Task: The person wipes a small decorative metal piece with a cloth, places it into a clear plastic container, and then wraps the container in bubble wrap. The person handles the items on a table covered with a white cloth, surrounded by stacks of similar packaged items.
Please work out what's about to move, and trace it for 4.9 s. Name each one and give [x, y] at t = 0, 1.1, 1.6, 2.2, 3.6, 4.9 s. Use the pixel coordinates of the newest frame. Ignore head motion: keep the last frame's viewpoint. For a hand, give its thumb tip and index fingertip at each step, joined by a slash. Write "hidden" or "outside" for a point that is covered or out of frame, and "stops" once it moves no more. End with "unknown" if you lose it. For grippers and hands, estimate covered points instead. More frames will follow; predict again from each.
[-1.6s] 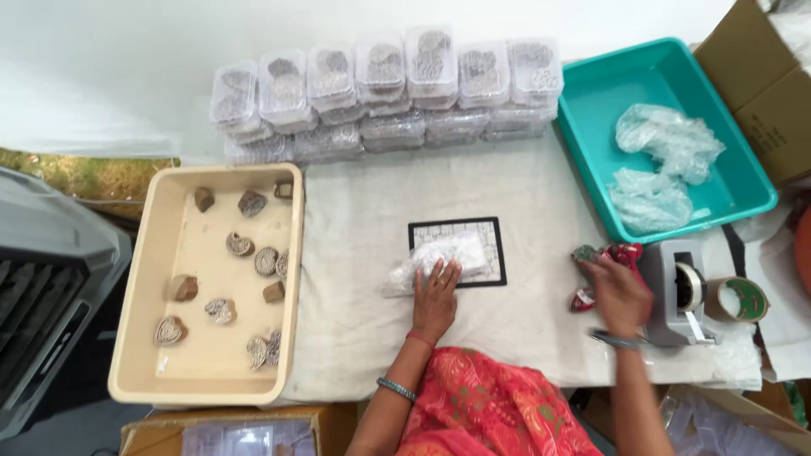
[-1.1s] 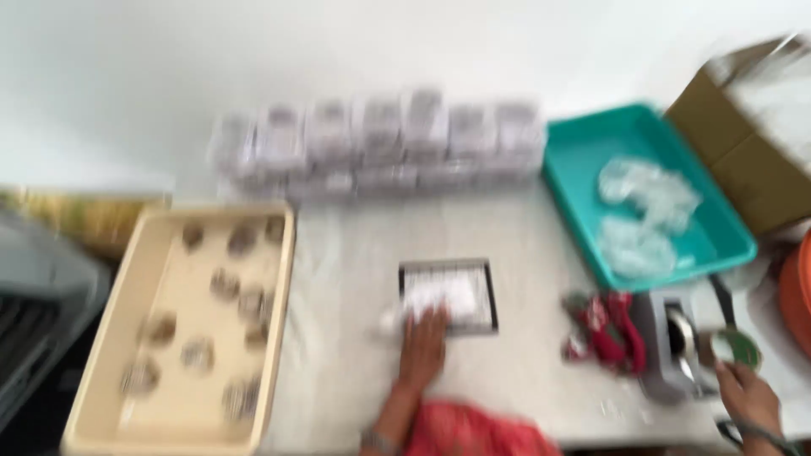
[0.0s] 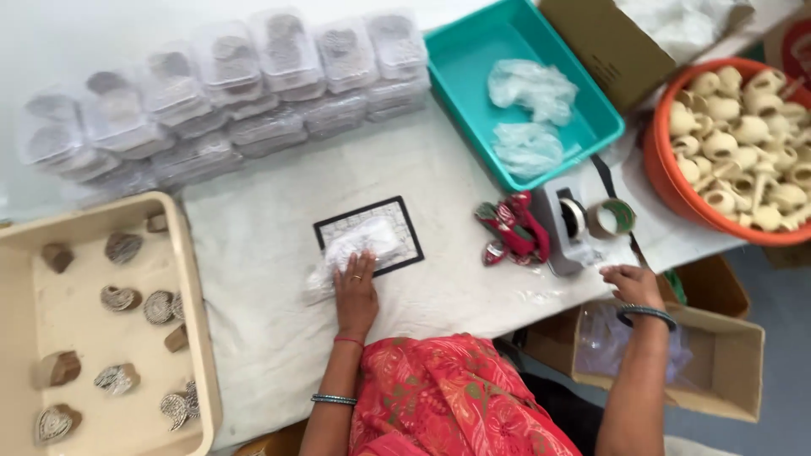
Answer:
bubble-wrapped plastic container: [360, 244] [360, 252] [350, 254] [349, 254] [351, 259] [368, 251]
left hand: [367, 286]/[373, 256] [368, 290]/[377, 257] [367, 289]/[376, 258] [368, 289]/[376, 258] [320, 283]/[289, 259] [327, 274]/[317, 276]
right hand: [606, 272]/[603, 271] [554, 270]/[561, 271] [365, 238]/[373, 234] [367, 242]/[374, 227] [370, 255]/[332, 246] [371, 267]/[338, 270]

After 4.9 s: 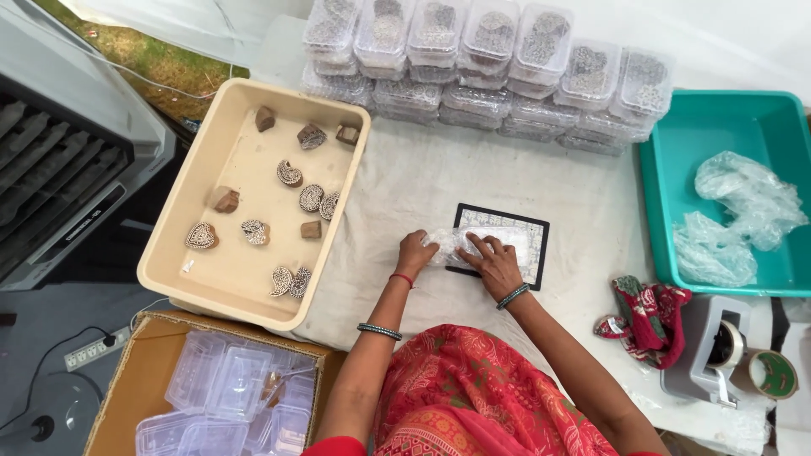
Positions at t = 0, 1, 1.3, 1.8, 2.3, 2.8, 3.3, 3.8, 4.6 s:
left hand: [438, 245]/[428, 241] [480, 249]/[474, 232] [470, 226]/[468, 225] [468, 255]/[472, 237] [479, 258]/[478, 240] [474, 257]/[479, 237] [481, 257]/[486, 237] [443, 242]/[449, 225] [481, 267]/[486, 242]
right hand: [486, 261]/[456, 247] [492, 248]/[487, 242] [480, 253]/[488, 236] [487, 244]/[489, 237] [483, 276]/[483, 249] [480, 274]/[484, 241] [493, 264]/[494, 244] stops

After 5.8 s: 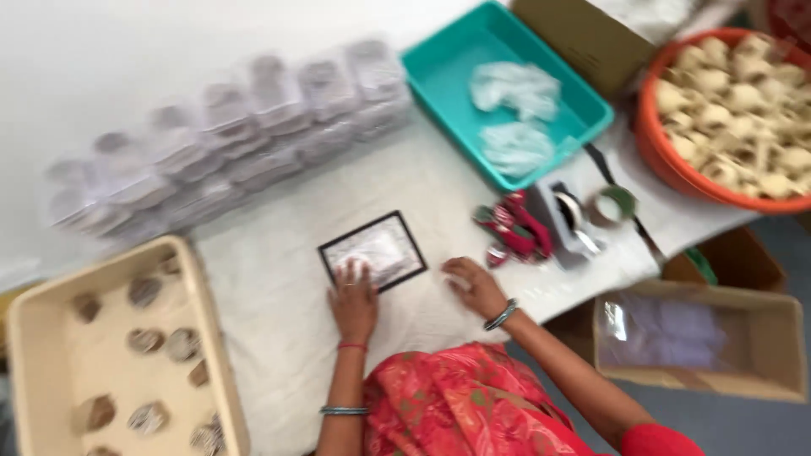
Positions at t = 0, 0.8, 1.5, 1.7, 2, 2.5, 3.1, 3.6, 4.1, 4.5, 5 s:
right hand: [449, 284]/[443, 271] [590, 245]/[588, 246] [598, 265]/[599, 265] [597, 264]/[597, 263] [598, 258]/[599, 257] [527, 265]/[528, 260] [372, 257]/[374, 256] [372, 260]/[375, 255] [369, 265]/[376, 235] [404, 236]/[418, 223] [389, 249]/[391, 241]

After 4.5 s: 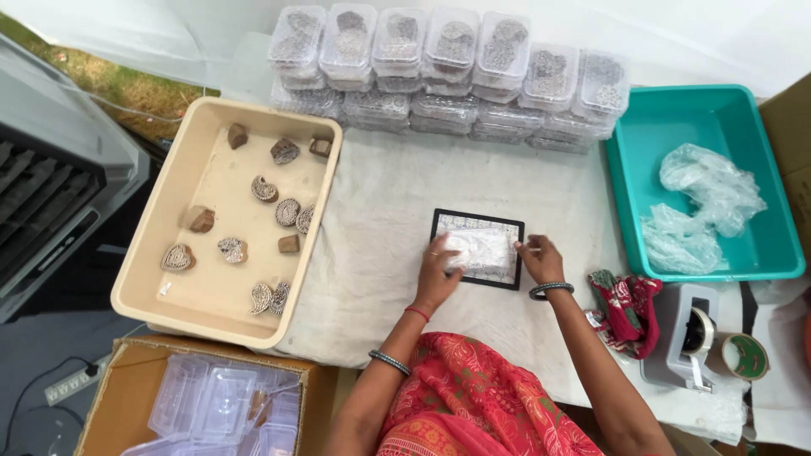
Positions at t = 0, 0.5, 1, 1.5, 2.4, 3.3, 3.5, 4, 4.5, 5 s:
left hand: [464, 269]/[460, 252] [463, 260]/[461, 238] [467, 260]/[471, 241] [463, 256]/[465, 238] [465, 252]/[465, 231] [463, 254]/[462, 234] [463, 255]/[463, 235] [467, 261]/[469, 241] [467, 261]/[468, 240] [446, 237]/[447, 241]
right hand: [514, 242]/[529, 239] [499, 245]/[503, 239] [492, 262]/[485, 249] [705, 357]/[706, 354] [719, 378]/[716, 381] [701, 388]/[701, 387] [587, 296]/[591, 296] [483, 242]/[486, 242] [498, 247]/[532, 239] [493, 246]/[510, 240]

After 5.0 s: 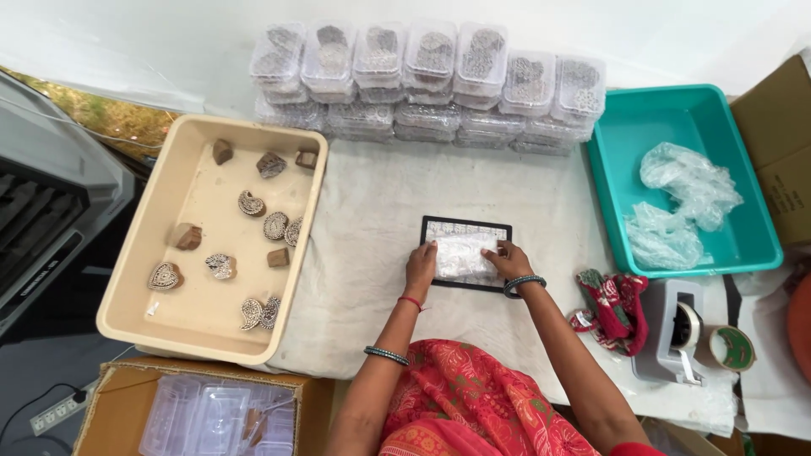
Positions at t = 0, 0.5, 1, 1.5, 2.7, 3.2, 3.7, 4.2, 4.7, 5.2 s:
bubble-wrapped plastic container: [465, 255] [465, 250] [468, 253] [467, 253] [492, 257] [499, 234] [557, 43] [530, 46] stops
left hand: [434, 243]/[436, 247] [431, 247]/[433, 246] [445, 259]/[433, 247] [445, 255]/[439, 251] [464, 254]/[470, 249] [443, 248]/[450, 245] [424, 262]/[434, 269] stops
right hand: [481, 250]/[498, 242] [497, 276]/[496, 256] [483, 267]/[498, 250] [484, 262]/[497, 253] [502, 270]/[496, 262] [512, 257]/[507, 255] [565, 79]/[561, 88] [545, 74]/[546, 81] [546, 75]/[553, 80] [519, 96]/[526, 72]

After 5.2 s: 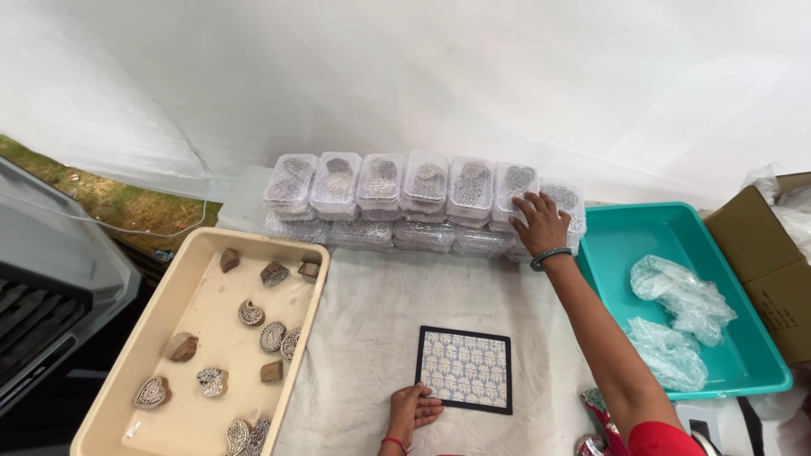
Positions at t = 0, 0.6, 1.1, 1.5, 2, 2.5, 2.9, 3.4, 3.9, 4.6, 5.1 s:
red and green patterned cloth: [601, 424] [601, 424] [601, 424] [601, 424] [601, 424] [601, 424] [601, 424] [601, 424] [601, 424] [564, 440] [496, 446]
carved paisley stamp block: [237, 436] [237, 436] [237, 436] [237, 436] [237, 436] [237, 436] [244, 419] [244, 413] [200, 415] [456, 442] [468, 443]
left hand: [421, 382]/[430, 393] [426, 382]/[435, 388] outside outside outside [230, 449]/[218, 413] [243, 406]/[229, 410] [252, 412]/[239, 393] [187, 408]/[199, 400] [467, 442]/[466, 417] outside/[483, 412]
right hand: [511, 220]/[516, 199] [478, 388]/[477, 361] [474, 399]/[475, 373] [466, 397]/[468, 373] [480, 397]/[485, 374] [479, 393]/[484, 368] [477, 405]/[485, 379] [472, 413]/[480, 386] [545, 430]/[559, 403] [574, 436]/[568, 413] [496, 440]/[492, 413]

